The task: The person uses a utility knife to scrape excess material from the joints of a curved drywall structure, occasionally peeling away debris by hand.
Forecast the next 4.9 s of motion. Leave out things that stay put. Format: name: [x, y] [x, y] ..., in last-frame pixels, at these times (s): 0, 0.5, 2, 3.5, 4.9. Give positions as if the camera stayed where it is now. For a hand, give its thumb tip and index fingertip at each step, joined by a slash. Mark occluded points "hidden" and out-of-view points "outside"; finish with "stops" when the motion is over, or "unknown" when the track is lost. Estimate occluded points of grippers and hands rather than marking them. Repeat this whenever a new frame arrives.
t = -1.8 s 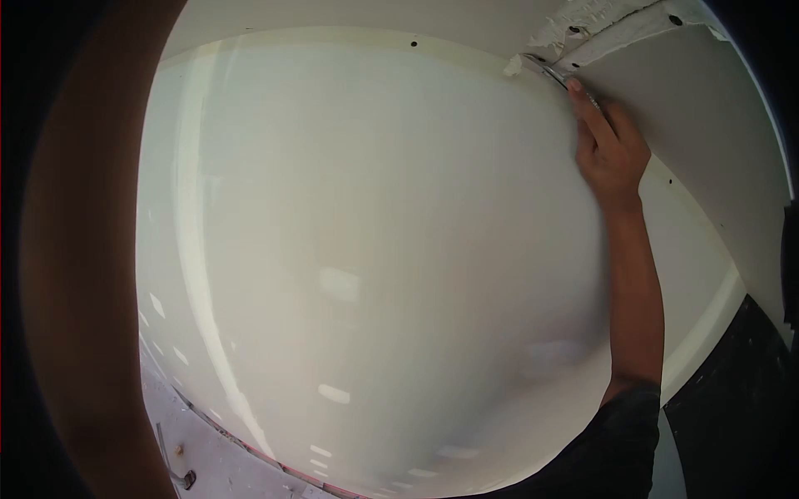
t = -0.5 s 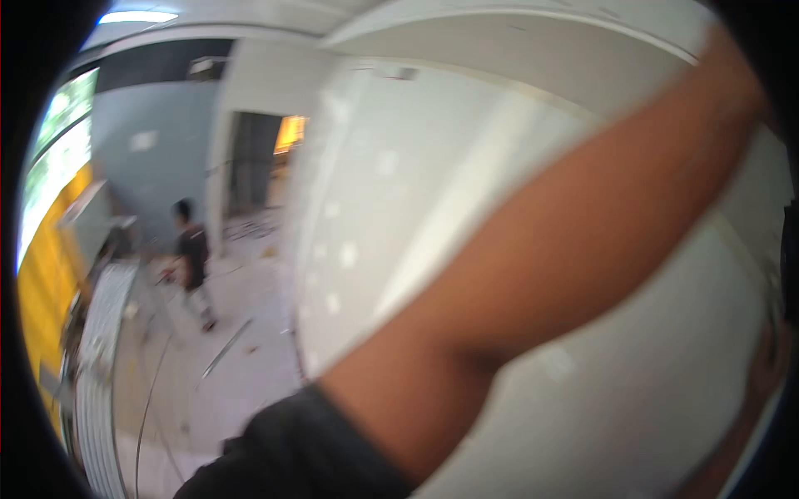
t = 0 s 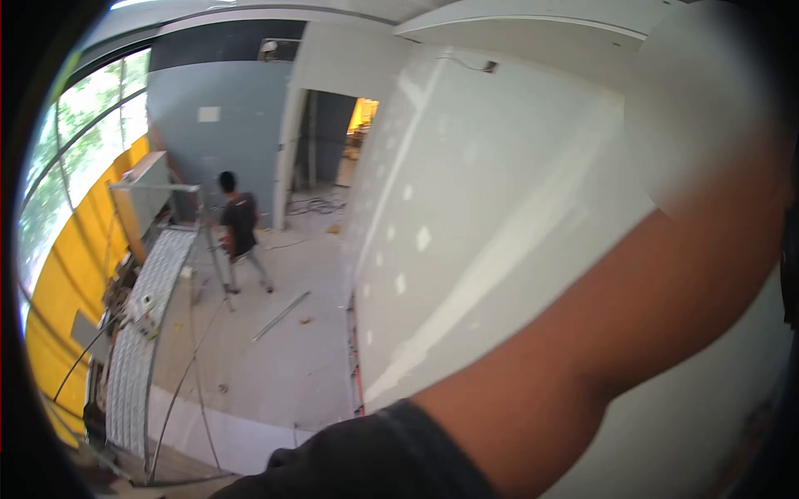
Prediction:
silver utility knife: [635, 465] [479, 483] [739, 338] hidden hidden

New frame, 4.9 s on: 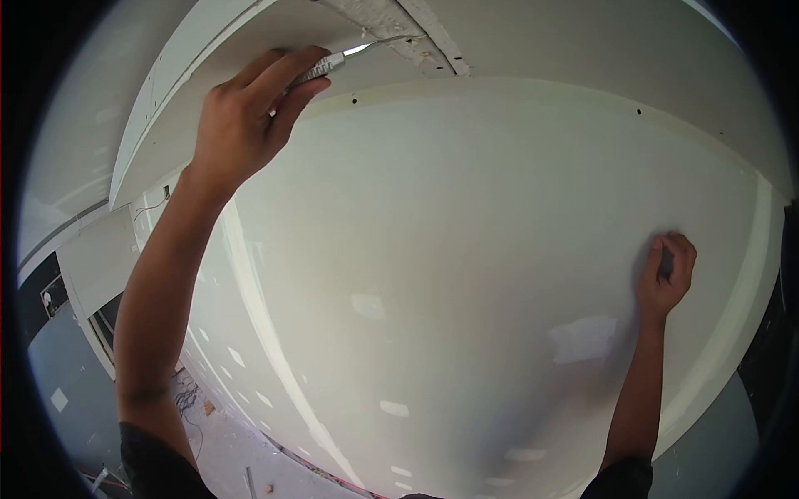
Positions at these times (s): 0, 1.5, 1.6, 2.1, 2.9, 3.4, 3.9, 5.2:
silver utility knife: [331, 62] [334, 67] [340, 70] [353, 66] [350, 57] [358, 73] [358, 63] [354, 68]
left hand: [315, 83]/[314, 56] [328, 83]/[324, 60] [334, 87]/[331, 65] [345, 79]/[340, 57] [345, 73]/[340, 53] [354, 91]/[350, 70] [350, 80]/[345, 60] [347, 82]/[347, 61]
right hand: [659, 240]/[662, 237] [658, 245]/[660, 241] [657, 246]/[659, 242] [657, 244]/[660, 240] [657, 246]/[659, 243] [657, 250]/[659, 246] stops

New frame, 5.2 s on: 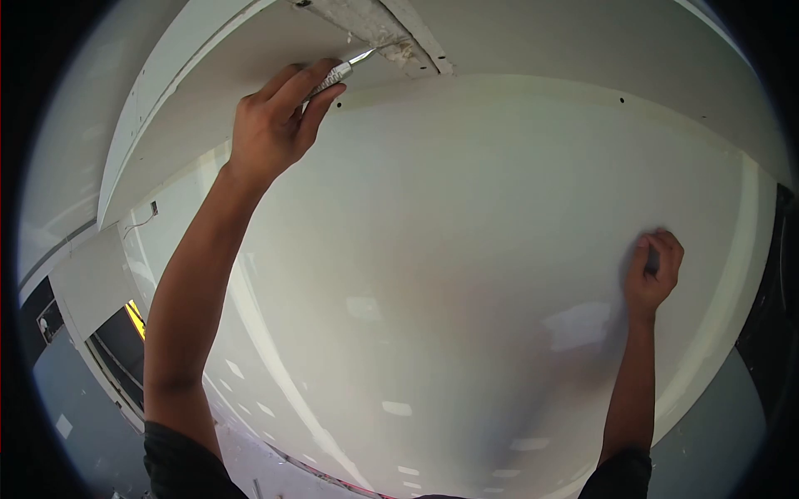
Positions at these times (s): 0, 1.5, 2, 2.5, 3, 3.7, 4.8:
left hand: [333, 86]/[333, 65] [334, 94]/[335, 71] [328, 92]/[327, 64] [339, 94]/[338, 70] [335, 99]/[334, 76] [350, 94]/[342, 74] [348, 90]/[340, 70]

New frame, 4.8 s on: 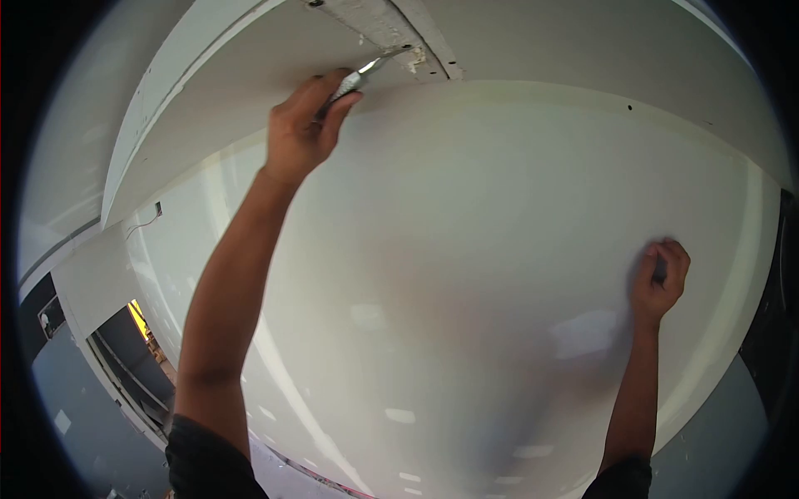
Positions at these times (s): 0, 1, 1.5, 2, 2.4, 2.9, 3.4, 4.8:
right hand: [654, 249]/[657, 244] [653, 248]/[657, 244] [653, 260]/[656, 256] [650, 260]/[652, 257] [651, 263]/[653, 259] stops

